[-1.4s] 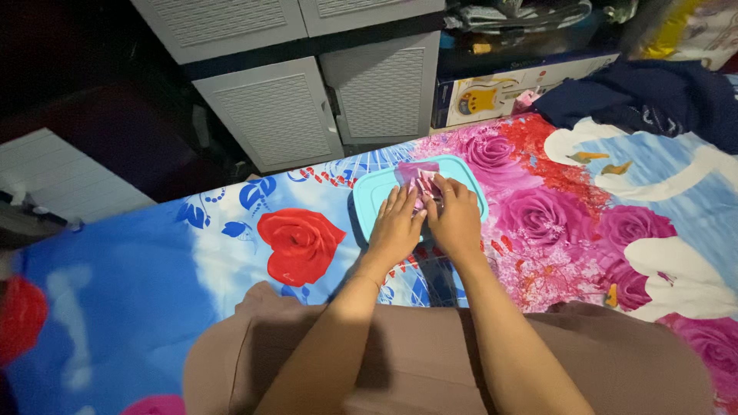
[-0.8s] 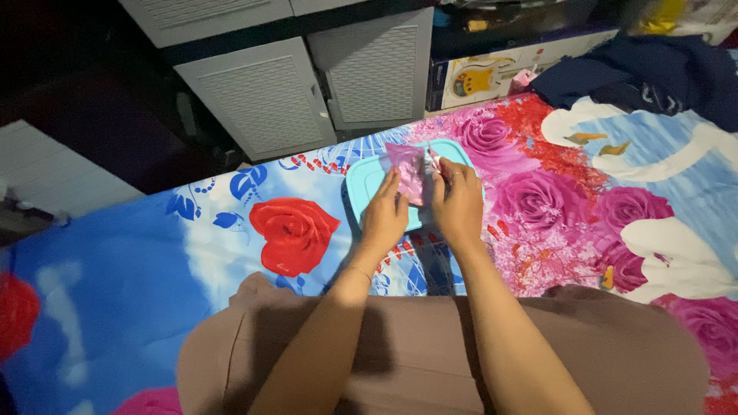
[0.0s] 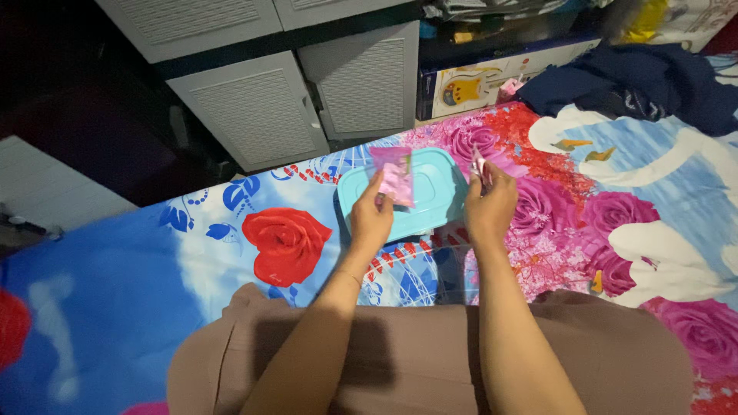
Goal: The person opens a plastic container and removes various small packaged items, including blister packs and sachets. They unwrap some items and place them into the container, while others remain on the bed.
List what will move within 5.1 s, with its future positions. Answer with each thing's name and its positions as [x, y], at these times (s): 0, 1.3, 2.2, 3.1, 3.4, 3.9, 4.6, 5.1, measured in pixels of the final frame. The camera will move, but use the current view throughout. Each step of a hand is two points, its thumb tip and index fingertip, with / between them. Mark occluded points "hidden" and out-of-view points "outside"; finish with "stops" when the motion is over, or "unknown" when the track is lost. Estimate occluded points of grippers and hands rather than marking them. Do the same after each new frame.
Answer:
turquoise plastic lid: [406, 195] [406, 195] [402, 188] [555, 181] [551, 200] stops
clear plastic container: hidden hidden [398, 233] [404, 203] [405, 203] [397, 204] [410, 220] [444, 198]
pink plastic pouch: [393, 175] [441, 175] hidden [480, 185] [480, 185] [480, 185] hidden hidden
silver and red blister packs: [480, 169] [486, 210] [486, 210] [486, 210] [486, 210] [486, 210] hidden hidden
left hand: [389, 199]/[381, 175] [350, 207]/[334, 203] [347, 186]/[343, 177] [367, 213]/[347, 190] [365, 213]/[348, 187] [400, 264]/[371, 201] [383, 206]/[368, 197] [401, 201]/[377, 179]
right hand: [474, 174]/[487, 163] [422, 204]/[425, 187] [450, 181]/[466, 169] [530, 204]/[536, 178] [492, 189]/[505, 167] [416, 250]/[426, 203] [448, 205]/[449, 194] [490, 177]/[489, 181]

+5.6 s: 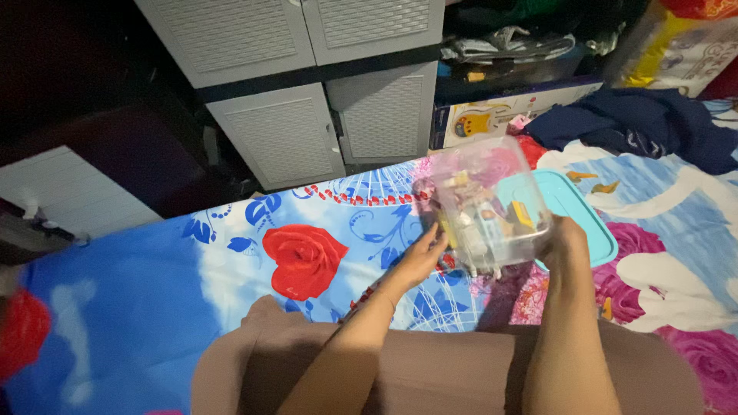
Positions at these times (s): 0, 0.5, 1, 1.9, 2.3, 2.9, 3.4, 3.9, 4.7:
clear plastic container: [487, 204] [419, 172] [395, 224] [395, 231] [402, 230] [405, 230] [408, 230] [400, 231] [400, 231]
yellow sachet: [400, 197] [400, 197] [400, 197] hidden hidden [469, 207] [487, 191] [447, 203] [409, 222]
clear plastic wrapper: hidden hidden hidden hidden hidden hidden [490, 208] [449, 219] [419, 224]
left hand: [444, 241]/[433, 228] [350, 210]/[368, 221] [371, 224]/[361, 223] [344, 233]/[333, 210] [344, 230]/[339, 204] [345, 229]/[342, 205] [358, 223]/[344, 200] [416, 212]/[414, 197] [404, 218]/[405, 212]
right hand: [550, 207]/[541, 210] [450, 190]/[467, 172] [384, 266]/[378, 241] [440, 257]/[424, 229] [468, 230]/[459, 214] [475, 233]/[480, 229] [500, 201]/[498, 194] [461, 213]/[455, 207] [440, 212]/[447, 197]

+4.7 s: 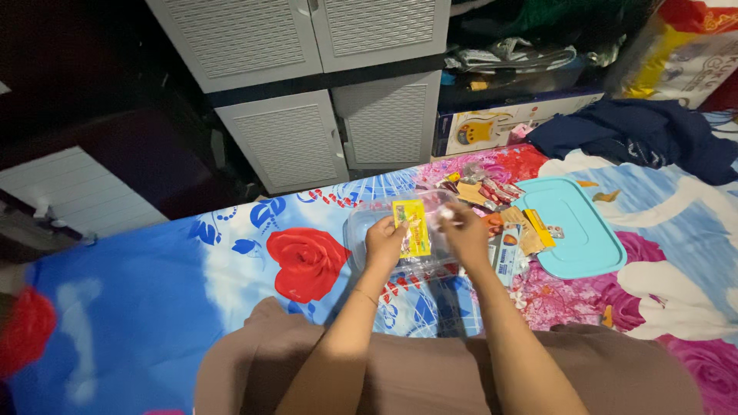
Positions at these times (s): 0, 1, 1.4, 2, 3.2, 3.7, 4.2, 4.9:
yellow sachet: [412, 227] [430, 252] [487, 205] [432, 226] [406, 211] [379, 236] [375, 235] [365, 240]
clear plastic wrapper: [422, 228] [415, 269] [426, 274] [463, 301] stops
left hand: [407, 223]/[408, 218] [429, 241]/[430, 225] [435, 261]/[439, 246] [424, 223]/[429, 221] [405, 218]/[406, 213] [348, 224]/[337, 211] [367, 235]/[349, 209] [359, 238]/[341, 216]
right hand: [442, 217]/[449, 203] [444, 239]/[443, 238] [512, 196]/[508, 196] [451, 208]/[444, 202] [412, 208]/[404, 211] [384, 226]/[383, 229] [376, 236]/[393, 221] [414, 206]/[411, 197]

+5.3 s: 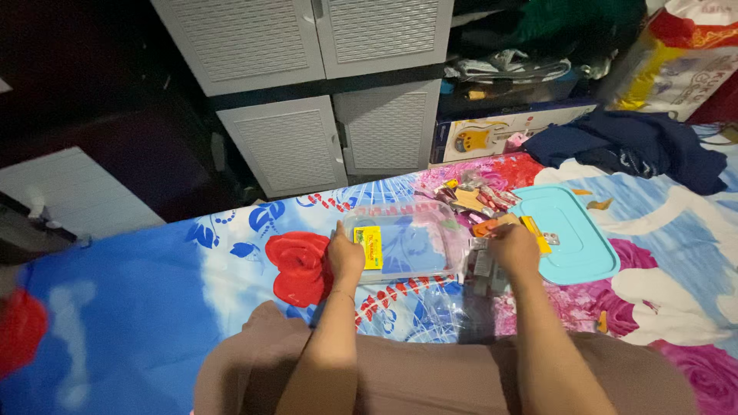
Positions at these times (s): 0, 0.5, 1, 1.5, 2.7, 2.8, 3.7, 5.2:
white and orange sachet: [505, 222] [518, 218] [523, 229] [517, 221] [420, 209] [421, 210] [416, 235] [427, 255]
crumpled white and orange sachet: [468, 201] [468, 201] [468, 201] [468, 201] [468, 201] [468, 201] [468, 201] [444, 211]
left hand: [352, 242]/[337, 221] [444, 241]/[447, 217] [460, 276]/[474, 244] [462, 273]/[466, 244] [401, 213]/[406, 208] [403, 213]/[407, 208] [406, 236]/[387, 218] [411, 211]/[427, 214]
right hand: [491, 240]/[491, 231] [501, 231]/[500, 224] [488, 239]/[492, 242] [520, 232]/[531, 223] [441, 216]/[443, 210] [439, 215]/[441, 220] [433, 233]/[438, 217] [465, 210]/[459, 220]

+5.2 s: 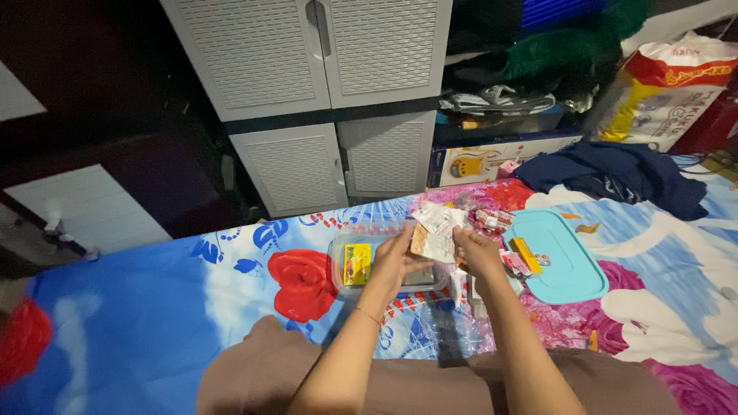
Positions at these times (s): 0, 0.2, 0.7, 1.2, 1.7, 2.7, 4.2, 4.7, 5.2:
crumpled white and orange sachet: [437, 232] [439, 239] [426, 239] [423, 233] [428, 232] [411, 256] [409, 256] [414, 254] [417, 237]
left hand: [406, 231]/[421, 234] [425, 247]/[426, 242] [415, 247]/[417, 242] [406, 238]/[414, 238] [400, 236]/[408, 236] [413, 237]/[413, 229] [407, 225]/[411, 230] [410, 226]/[412, 227] [417, 230]/[422, 230]
right hand: [457, 231]/[452, 240] [462, 234]/[456, 243] [446, 239]/[453, 226] [435, 235]/[436, 233] [465, 238]/[482, 228] [424, 237]/[424, 230] [415, 233]/[418, 229] [423, 238]/[425, 232] [428, 231]/[429, 227]

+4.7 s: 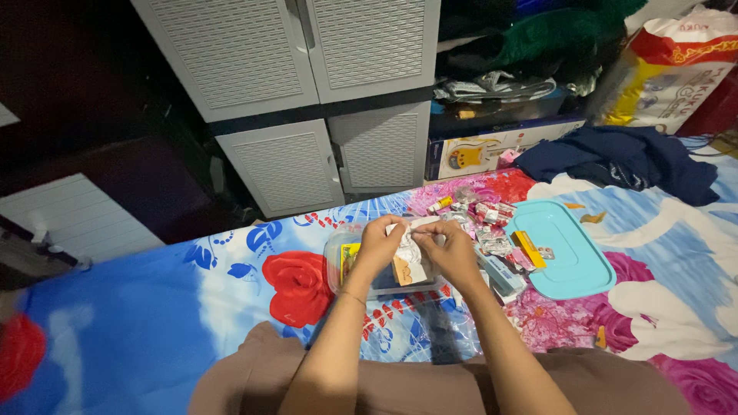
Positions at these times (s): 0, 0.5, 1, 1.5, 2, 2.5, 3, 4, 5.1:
crumpled white and orange sachet: [409, 254] [411, 237] [406, 236] [407, 230] [416, 240] [407, 239] [408, 231] [389, 218] [415, 246]
left hand: [404, 225]/[407, 225] [411, 229]/[417, 229] [409, 227]/[411, 237] [411, 235]/[410, 228] [410, 235]/[410, 227] [405, 232]/[404, 219] [408, 228]/[406, 218] [379, 223]/[381, 214] [406, 250]/[394, 245]
right hand: [417, 238]/[420, 231] [423, 230]/[423, 226] [419, 233]/[419, 232] [424, 227]/[423, 235] [419, 237]/[422, 245] [413, 232]/[415, 238] [419, 233]/[416, 228] [443, 233]/[443, 220] [423, 249]/[436, 250]

